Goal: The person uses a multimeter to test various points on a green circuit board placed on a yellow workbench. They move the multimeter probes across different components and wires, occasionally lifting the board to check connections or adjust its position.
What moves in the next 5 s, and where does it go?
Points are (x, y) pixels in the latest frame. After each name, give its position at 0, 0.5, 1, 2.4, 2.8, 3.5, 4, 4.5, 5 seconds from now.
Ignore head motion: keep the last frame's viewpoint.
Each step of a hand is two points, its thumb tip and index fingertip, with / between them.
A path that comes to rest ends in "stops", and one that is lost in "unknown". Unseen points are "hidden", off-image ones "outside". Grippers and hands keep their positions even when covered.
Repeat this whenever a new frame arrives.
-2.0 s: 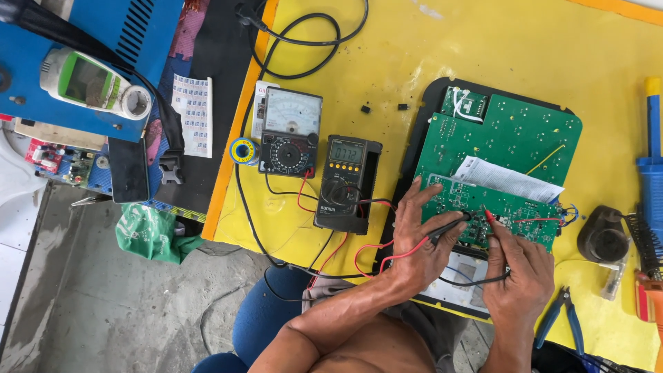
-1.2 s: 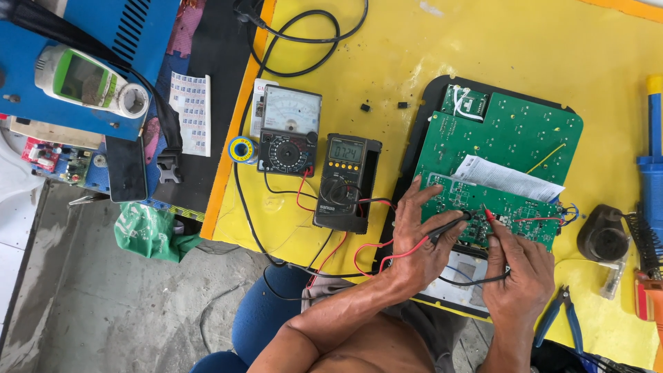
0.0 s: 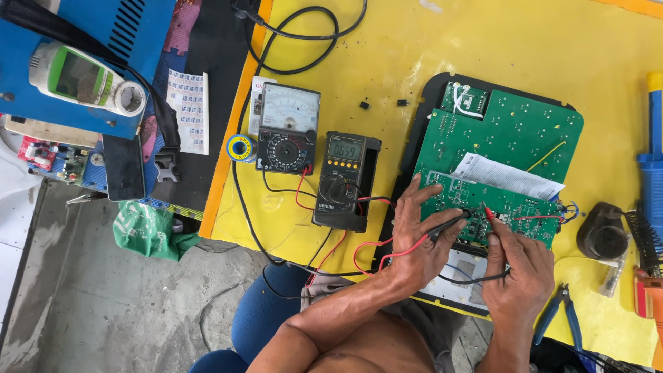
black multimeter probe: (446, 225) (447, 224) (446, 225) (449, 223) (456, 217) stops
red multimeter probe: (495, 226) (495, 226) (495, 226) (500, 227) (511, 218) (503, 214) stops
left hand: (463, 222)/(460, 212) (463, 222)/(461, 212) (462, 222)/(461, 212) (466, 220)/(466, 212) (472, 217)/(471, 205) stops
right hand: (492, 238)/(497, 223) (492, 236)/(496, 224) (493, 236)/(496, 223) (498, 232)/(500, 217) (509, 223)/(511, 206) (503, 219)/(502, 203) stops

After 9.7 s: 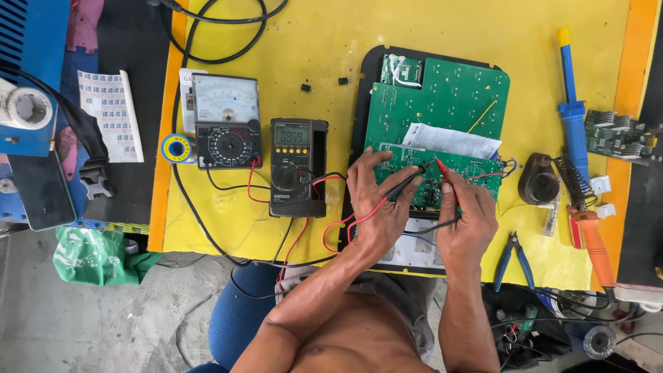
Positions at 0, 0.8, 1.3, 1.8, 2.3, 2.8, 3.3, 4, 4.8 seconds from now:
black multimeter probe: (404, 183) (406, 183) (406, 184) (406, 184) (406, 184) (406, 184) (406, 184) (404, 185) (407, 202)
red multimeter probe: (446, 178) (446, 175) (445, 174) (445, 175) (445, 175) (445, 175) (444, 175) (444, 176) (452, 205)
left hand: (419, 179)/(417, 172) (419, 178)/(417, 169) (419, 177)/(417, 170) (417, 177)/(416, 169) (418, 178)/(417, 169) (418, 178)/(417, 170) (418, 179)/(417, 170) (416, 178)/(415, 170) (425, 196)/(427, 187)
right hand: (450, 184)/(448, 171) (450, 180)/(446, 167) (449, 181)/(446, 168) (448, 181)/(445, 168) (448, 181)/(445, 168) (448, 180)/(445, 167) (448, 180)/(445, 167) (445, 181)/(443, 168) (448, 213)/(453, 198)

